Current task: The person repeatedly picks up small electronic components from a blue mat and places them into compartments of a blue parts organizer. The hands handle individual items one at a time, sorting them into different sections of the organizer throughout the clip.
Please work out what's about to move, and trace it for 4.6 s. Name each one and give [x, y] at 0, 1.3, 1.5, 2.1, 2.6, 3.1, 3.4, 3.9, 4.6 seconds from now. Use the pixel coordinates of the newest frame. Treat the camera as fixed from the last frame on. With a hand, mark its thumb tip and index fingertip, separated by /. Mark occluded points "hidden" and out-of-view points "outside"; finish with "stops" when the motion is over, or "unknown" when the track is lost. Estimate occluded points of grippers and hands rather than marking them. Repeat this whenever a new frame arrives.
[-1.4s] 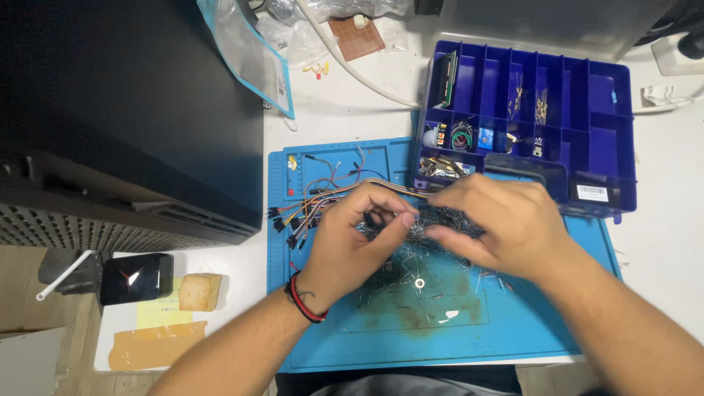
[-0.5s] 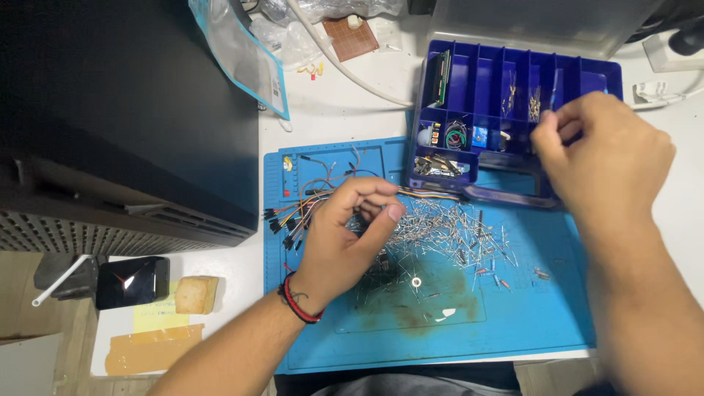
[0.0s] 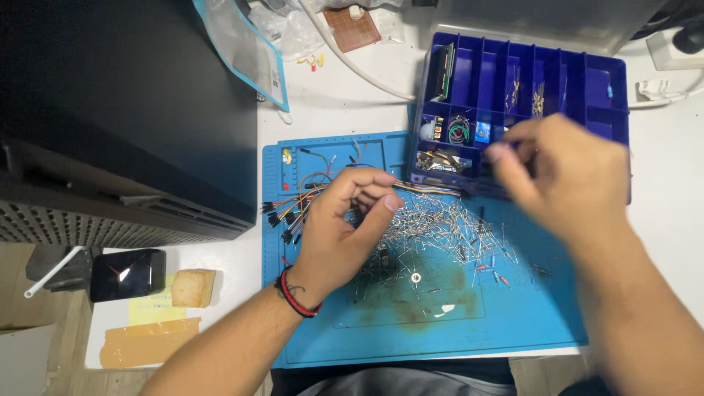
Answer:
blue resistor: hidden [403, 225] [424, 206] hidden hidden hidden hidden hidden hidden
blue resistor: hidden hidden hidden hidden hidden [390, 232] [416, 213] [418, 214] [414, 208]
left hand: [395, 201]/[393, 184] [401, 205]/[400, 186] [406, 215]/[409, 196] [383, 195]/[383, 182] [366, 184]/[368, 170] [384, 197]/[384, 178] [412, 215]/[419, 206] [410, 220]/[418, 212] [408, 212]/[422, 214]
right hand: [496, 150]/[510, 136] [406, 224]/[423, 233] [437, 200]/[444, 204] [551, 120]/[553, 107] [380, 245]/[376, 236] [396, 236]/[404, 234] [419, 215]/[423, 216] [429, 206]/[421, 209] [411, 228]/[415, 177]

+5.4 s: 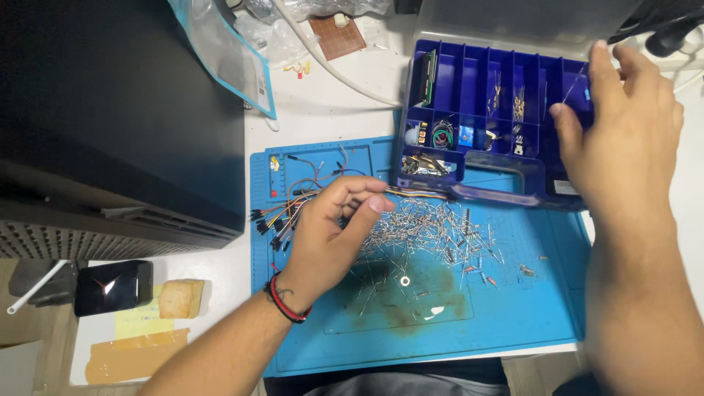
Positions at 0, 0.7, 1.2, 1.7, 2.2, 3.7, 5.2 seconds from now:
small resistor with wire leads: hidden hidden hidden [396, 226] [410, 222] [405, 229] [471, 156]
left hand: [381, 202]/[385, 190] [360, 191]/[362, 175] [361, 191]/[365, 176] [389, 212]/[386, 188] [405, 225]/[411, 216] [400, 226]/[398, 215] [376, 195]/[380, 193]
right hand: [558, 113]/[599, 45] [399, 244]/[394, 220] [385, 245]/[394, 244] [402, 223]/[399, 226] [413, 219]/[418, 218] [404, 230]/[412, 225] [483, 140]/[489, 150]

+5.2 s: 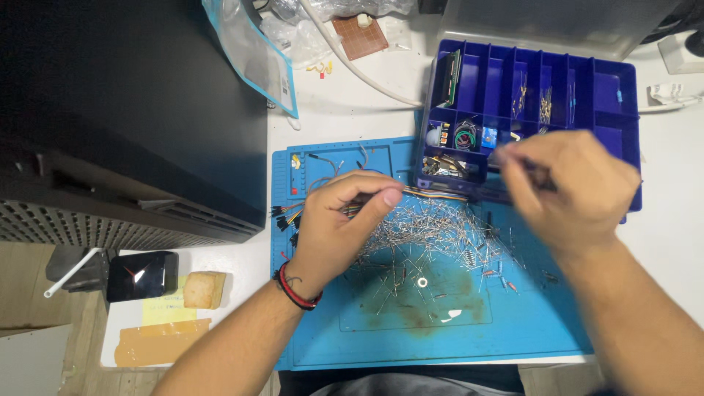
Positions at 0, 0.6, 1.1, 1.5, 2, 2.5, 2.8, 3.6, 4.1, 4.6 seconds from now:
small resistor with wire leads: hidden hidden hidden [418, 229] [423, 217] [425, 213] [460, 186] hidden hidden hidden
left hand: [397, 194]/[400, 193] [407, 218]/[414, 206] [412, 241]/[406, 242] [411, 234]/[408, 236] [414, 217]/[414, 215] [414, 216]/[415, 209] [404, 204]/[405, 199] [415, 220]/[409, 202] [416, 227]/[418, 205] [416, 227]/[417, 205]
right hand: [506, 141]/[513, 151] [543, 100]/[543, 78] [504, 128]/[507, 121] [434, 235]/[434, 221] [434, 219]/[433, 213] [440, 210]/[440, 212] [468, 181]/[474, 181] [548, 114]/[555, 98] [434, 215]/[428, 214] [435, 210]/[437, 210]

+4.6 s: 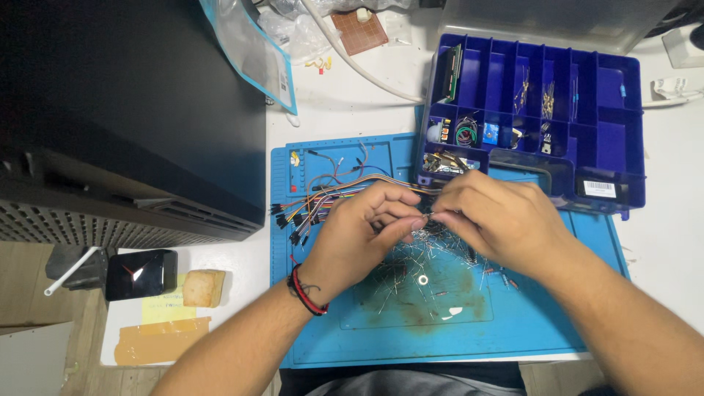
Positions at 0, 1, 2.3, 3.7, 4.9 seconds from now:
small resistor with wire leads: [429, 217] [434, 224] [432, 230] [430, 225] [433, 231]
left hand: [416, 225]/[417, 203] [425, 225]/[435, 221] [423, 231]/[434, 226] [422, 226]/[426, 220] [424, 227]/[427, 227]
right hand: [436, 208]/[438, 208] [434, 224]/[442, 227] [437, 230]/[440, 227] [434, 223]/[436, 226] [434, 229]/[441, 232]

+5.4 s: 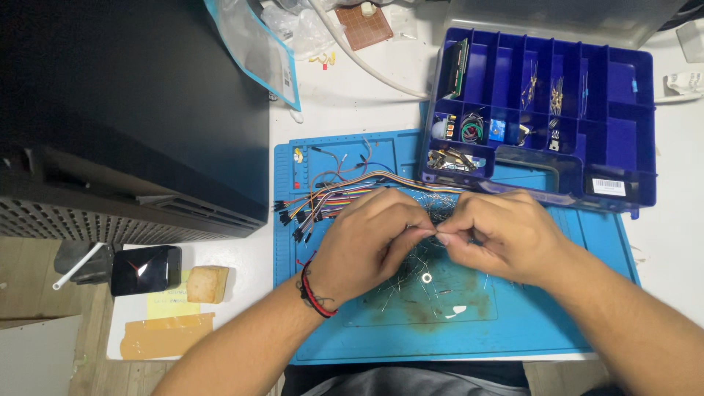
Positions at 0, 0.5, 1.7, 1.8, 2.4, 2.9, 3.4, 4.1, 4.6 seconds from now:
small resistor with wire leads: [436, 231] [443, 230] [440, 228] [439, 230] [438, 218] [498, 152] hidden hidden hidden
left hand: [431, 226]/[433, 228] [436, 230]/[439, 230] [432, 230]/[443, 225] [431, 230]/[442, 227] [426, 223]/[434, 220] [412, 209]/[408, 172] [406, 208]/[390, 160] [412, 239]/[415, 222] [406, 226]/[407, 230]
right hand: [438, 232]/[445, 233] [443, 224]/[447, 223] [440, 226]/[444, 228] [440, 225]/[444, 230] [444, 214]/[445, 213] [500, 149]/[523, 160] [537, 89]/[574, 62] [443, 245]/[433, 220] [441, 235]/[443, 226]

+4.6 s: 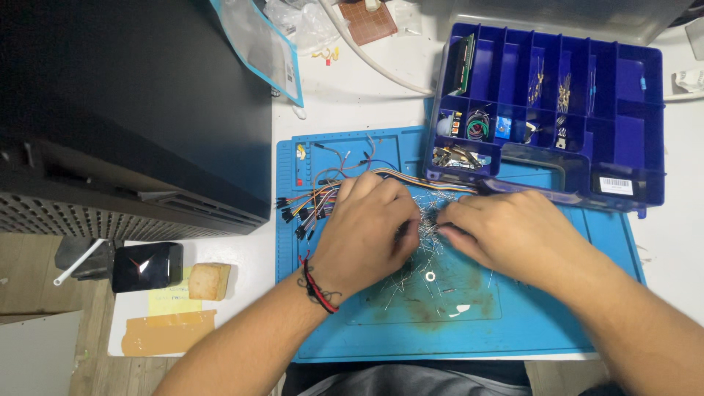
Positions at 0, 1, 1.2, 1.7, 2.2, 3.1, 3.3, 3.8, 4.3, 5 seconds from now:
small resistor with wire leads: hidden [432, 214] [433, 214] [437, 206] [446, 197] hidden hidden hidden hidden hidden
left hand: [410, 223]/[411, 227] [429, 217]/[435, 213] [427, 215]/[436, 214] [428, 215]/[432, 211] [434, 219]/[427, 188] [430, 245]/[433, 215] [450, 264]/[449, 215] [430, 236]/[425, 229] [426, 223]/[424, 227] [434, 219]/[429, 217]
right hand: [446, 233]/[447, 224] [439, 219]/[445, 213] [440, 217]/[444, 213] [451, 206]/[445, 201] [461, 197]/[458, 196] [526, 117]/[517, 104] [496, 146]/[492, 140] [466, 185]/[461, 176] [446, 227]/[443, 207] [450, 218]/[448, 208]

